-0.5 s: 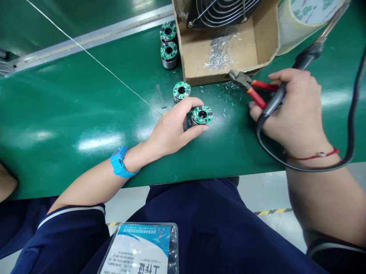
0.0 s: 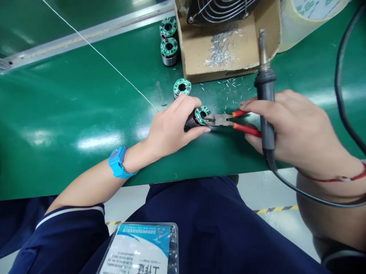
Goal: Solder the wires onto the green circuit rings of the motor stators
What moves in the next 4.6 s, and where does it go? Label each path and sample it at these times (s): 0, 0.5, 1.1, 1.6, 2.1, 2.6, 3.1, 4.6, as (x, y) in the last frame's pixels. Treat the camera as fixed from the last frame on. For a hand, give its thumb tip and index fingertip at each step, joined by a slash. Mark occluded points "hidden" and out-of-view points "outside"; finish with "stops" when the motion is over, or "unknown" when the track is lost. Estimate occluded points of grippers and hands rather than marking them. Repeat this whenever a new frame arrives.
soldering iron: (266, 103) (290, 58) (318, 65) (306, 80) (285, 99) (272, 115) (263, 123) (258, 121)
red-handled wire cutters: (234, 122) (252, 71) (275, 64) stops
motor stator with green circuit ring: (200, 116) (137, 20) outside outside stops
motor stator with green circuit ring: hidden outside outside (130, 54) (217, 117) (230, 130) hidden (227, 115)
thin silver solder wire: (103, 57) outside outside outside outside (53, 32) (71, 44) (52, 8)
left hand: (204, 127)/(200, 110) (151, 29)/(137, 21) outside (139, 81)/(138, 64) (208, 139)/(209, 114) (218, 149)/(221, 126) (217, 151)/(226, 127) (207, 134)/(199, 114)
right hand: (243, 131)/(238, 111) (241, 94)/(262, 67) (297, 61)/(323, 19) (282, 69)/(303, 47) (222, 114)/(239, 59) (217, 115)/(218, 85) (222, 117)/(216, 97) (218, 120)/(226, 90)

